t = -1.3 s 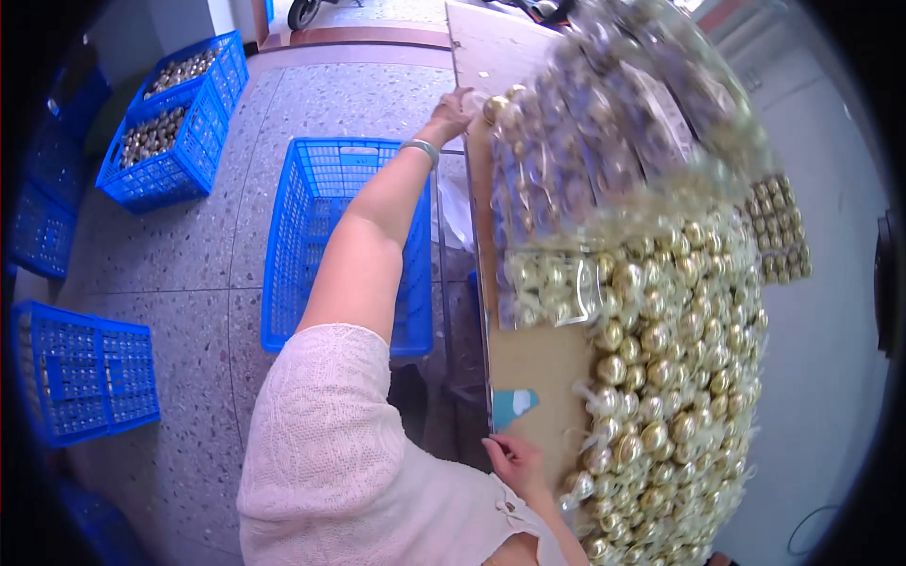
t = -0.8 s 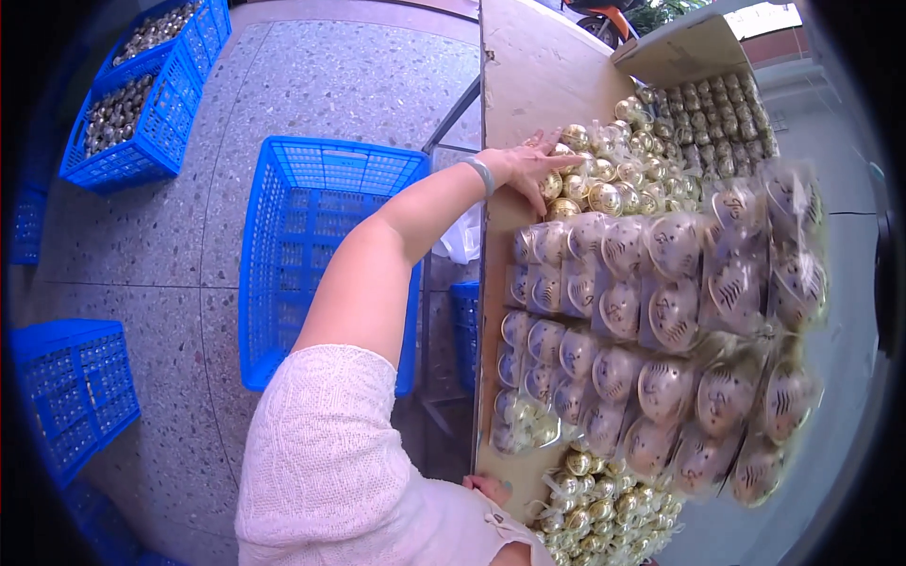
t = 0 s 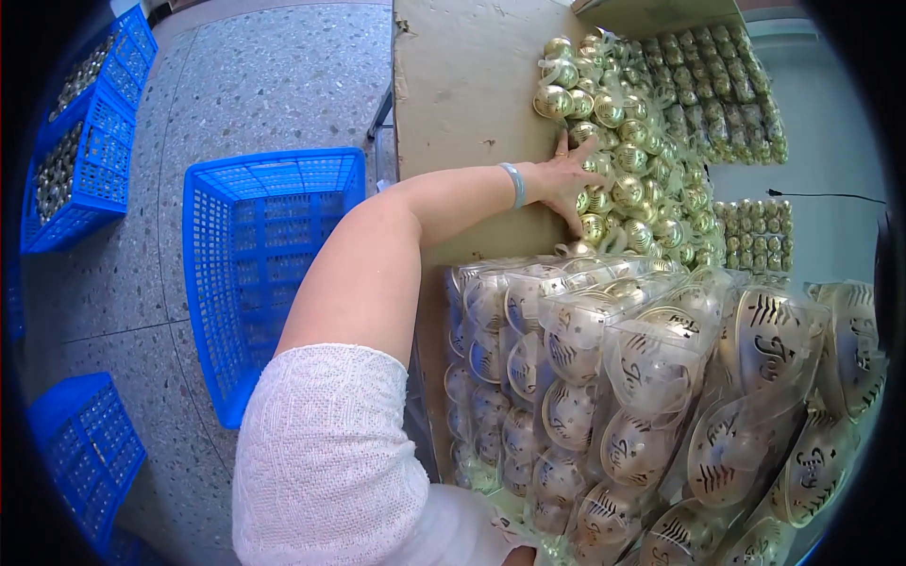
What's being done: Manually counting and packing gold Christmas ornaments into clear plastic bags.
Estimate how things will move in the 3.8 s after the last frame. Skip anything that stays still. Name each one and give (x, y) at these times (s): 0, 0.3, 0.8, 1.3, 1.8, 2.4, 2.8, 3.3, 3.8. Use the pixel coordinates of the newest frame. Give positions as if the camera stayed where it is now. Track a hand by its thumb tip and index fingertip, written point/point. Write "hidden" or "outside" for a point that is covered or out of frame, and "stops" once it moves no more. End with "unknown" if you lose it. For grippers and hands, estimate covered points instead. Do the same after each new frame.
cluster of gold ball ornaments: (617, 181) (633, 189) (615, 208) (625, 207) (626, 174) (615, 151) (611, 133) hidden hidden
gold ball ornament: (552, 102) (552, 102) (552, 102) (552, 102) (558, 116) (579, 120) (554, 163) hidden hidden
left hand: (573, 234)/(604, 182) (602, 224)/(620, 179) (576, 256)/(610, 237) (585, 248)/(605, 244) (596, 200)/(615, 133) (587, 190)/(603, 125) (532, 149)/(560, 122) (558, 181)/(563, 171) (381, 291)/(392, 263)
right hand: (475, 487)/(480, 488) (478, 496)/(482, 496) (477, 500)/(481, 499) (488, 502)/(492, 500) (490, 482)/(495, 480) (492, 475)/(496, 473) (434, 491)/(440, 489) (425, 501)/(431, 497) (412, 493)/(420, 493)

